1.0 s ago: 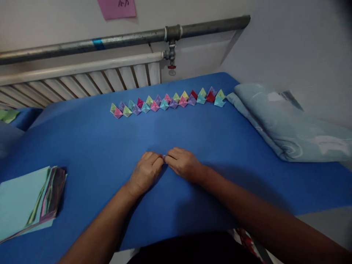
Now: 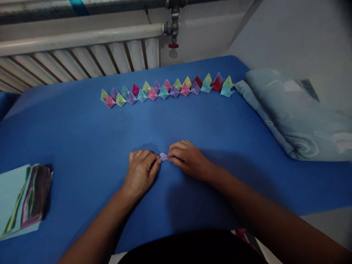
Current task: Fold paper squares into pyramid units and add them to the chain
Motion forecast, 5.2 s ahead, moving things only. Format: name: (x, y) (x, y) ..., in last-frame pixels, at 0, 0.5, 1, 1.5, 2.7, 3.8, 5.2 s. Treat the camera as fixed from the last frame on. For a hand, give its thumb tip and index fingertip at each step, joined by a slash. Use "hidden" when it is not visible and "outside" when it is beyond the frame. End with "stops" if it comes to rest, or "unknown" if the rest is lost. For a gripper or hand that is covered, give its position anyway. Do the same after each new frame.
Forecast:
left hand: (160, 160)/(160, 162) (159, 157)/(159, 162) (160, 156)/(158, 161) (160, 156)/(156, 161) (156, 170)/(160, 159) (153, 173)/(161, 160) (157, 168)/(159, 156)
right hand: (169, 158)/(167, 159) (169, 155)/(170, 159) (166, 154)/(169, 157) (166, 154)/(169, 156) (161, 157)/(161, 156) (161, 155)/(164, 151) (168, 133)/(164, 131)

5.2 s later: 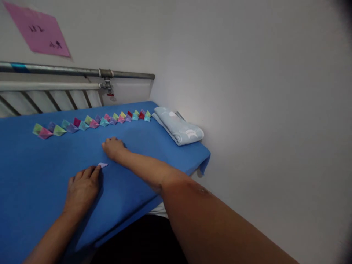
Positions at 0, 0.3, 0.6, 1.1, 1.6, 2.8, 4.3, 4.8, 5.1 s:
small lavender folded paper: (103, 166) (103, 165) (103, 164) (104, 164) (101, 163) (95, 162) (101, 173) (97, 171) (97, 171)
left hand: (97, 174)/(100, 166) (98, 173)/(100, 166) (95, 174)/(100, 165) (97, 172)/(102, 164) (97, 172)/(102, 164) (96, 164)/(95, 160) (94, 173)/(96, 175) (98, 171)/(94, 169) (98, 172)/(95, 171)

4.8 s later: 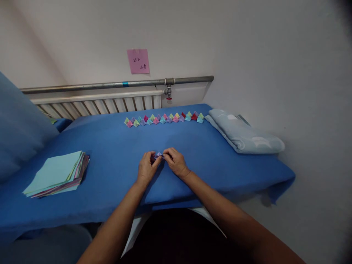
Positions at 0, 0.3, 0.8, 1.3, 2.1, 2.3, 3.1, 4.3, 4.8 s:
small lavender folded paper: (159, 155) (159, 156) (158, 157) (158, 160) stops
right hand: (164, 153)/(162, 156) (164, 155)/(162, 157) (165, 156)/(163, 158) (161, 156)/(161, 157) (162, 158)/(161, 162) (161, 158)/(161, 161) (161, 163)/(159, 157) (164, 162)/(161, 157) (164, 159)/(162, 156)

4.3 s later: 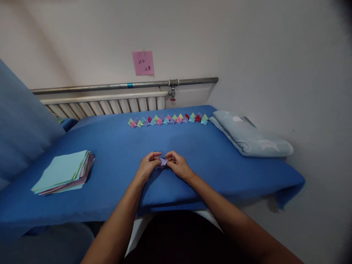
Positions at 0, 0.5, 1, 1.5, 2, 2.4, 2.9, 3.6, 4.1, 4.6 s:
left hand: (161, 161)/(162, 154) (164, 162)/(164, 156) (163, 157)/(162, 157) (164, 159)/(167, 156) (164, 157)/(166, 159) (165, 157)/(165, 160) (161, 157)/(162, 157) (155, 161)/(158, 159) (158, 167)/(164, 165) (158, 167)/(165, 165)
right hand: (168, 163)/(165, 158) (168, 160)/(166, 157) (166, 160)/(164, 157) (168, 159)/(164, 158) (167, 158)/(164, 161) (167, 157)/(166, 161) (167, 158)/(165, 160) (172, 167)/(168, 166) (170, 168)/(164, 166) (171, 167)/(164, 167)

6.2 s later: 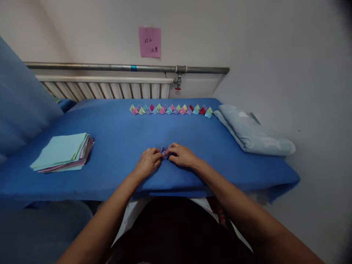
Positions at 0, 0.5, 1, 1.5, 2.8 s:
left hand: (159, 158)/(165, 156) (160, 159)/(164, 156) (163, 158)/(164, 158) (163, 159)/(163, 158) (164, 140)/(163, 143)
right hand: (169, 156)/(165, 156) (169, 157)/(165, 153) (169, 158)/(166, 156) (170, 159)/(168, 158) (176, 153)/(174, 154)

